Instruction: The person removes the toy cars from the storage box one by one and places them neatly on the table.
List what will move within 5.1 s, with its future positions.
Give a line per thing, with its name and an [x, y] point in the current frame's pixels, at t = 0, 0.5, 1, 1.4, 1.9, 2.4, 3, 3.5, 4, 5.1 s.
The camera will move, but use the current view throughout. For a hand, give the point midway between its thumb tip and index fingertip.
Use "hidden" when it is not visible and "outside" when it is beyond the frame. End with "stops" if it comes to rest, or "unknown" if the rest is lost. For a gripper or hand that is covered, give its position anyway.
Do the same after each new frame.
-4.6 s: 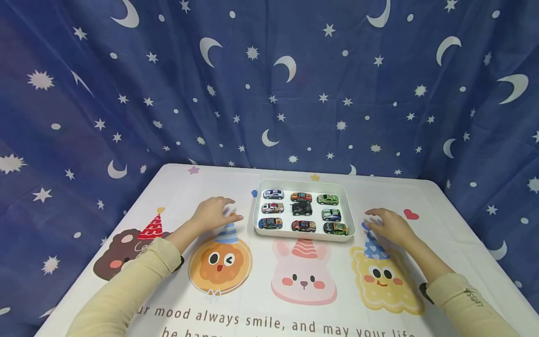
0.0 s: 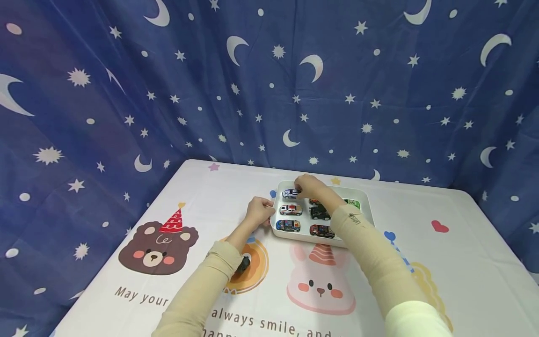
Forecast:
white and blue toy car: [291, 194] [298, 189] [310, 186] [322, 188] [342, 194] [369, 203] [385, 209] stops
right hand: [296, 196] [302, 190] [314, 187] [325, 189] [346, 195] [371, 204] [388, 210] [387, 209] stops

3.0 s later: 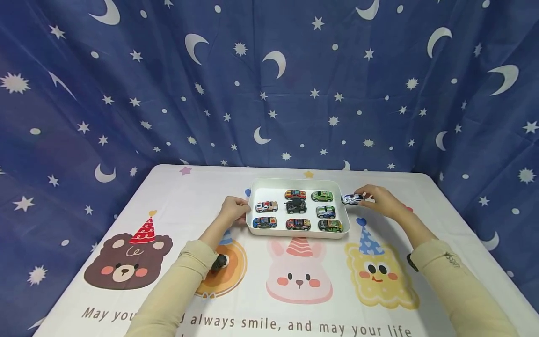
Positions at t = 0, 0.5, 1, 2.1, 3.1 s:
right hand: [357, 199] [356, 198] [353, 200] [353, 199] [330, 190]

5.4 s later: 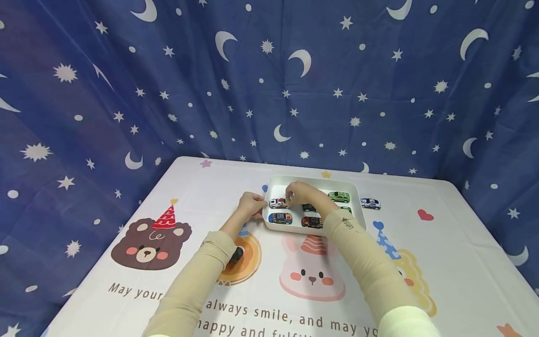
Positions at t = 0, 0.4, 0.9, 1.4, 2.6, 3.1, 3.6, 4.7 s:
white and red toy car: hidden [281, 202] [285, 199] [277, 203] [286, 199] [293, 198] [308, 198] [354, 202]

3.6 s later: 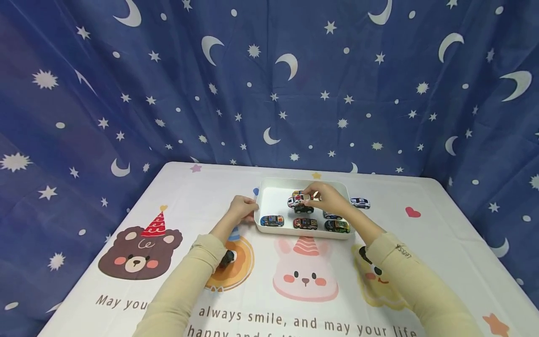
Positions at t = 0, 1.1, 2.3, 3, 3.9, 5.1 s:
white and red toy car: [298, 199] [343, 202] [364, 215] stops
right hand: [302, 199] [348, 200] [368, 213] [366, 216] [367, 209] [319, 201]

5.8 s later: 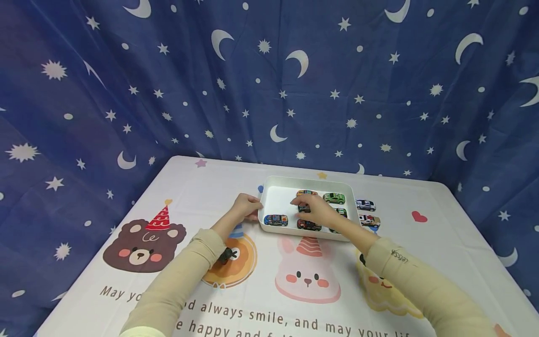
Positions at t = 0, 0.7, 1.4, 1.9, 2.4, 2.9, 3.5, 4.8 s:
blue and orange toy car: [275, 220] [275, 220] [276, 219] [276, 218] [277, 215] [290, 210] [310, 207] [362, 219]
right hand: [293, 210] [278, 219] [276, 221] [276, 220] [277, 218] [290, 212] [312, 209] [363, 220]

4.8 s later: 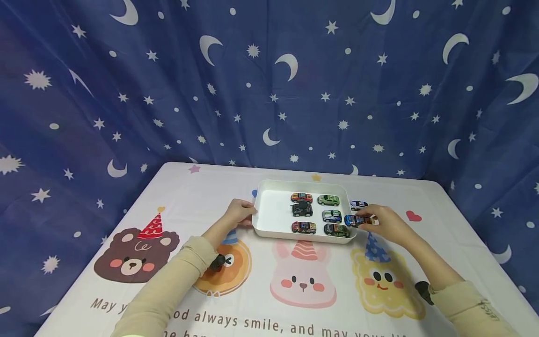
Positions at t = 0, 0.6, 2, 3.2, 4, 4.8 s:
blue and orange toy car: [355, 220] [367, 228] [367, 236] [368, 236] hidden hidden
right hand: [357, 222] [368, 230] [367, 234] [336, 197] [309, 192] [300, 198]

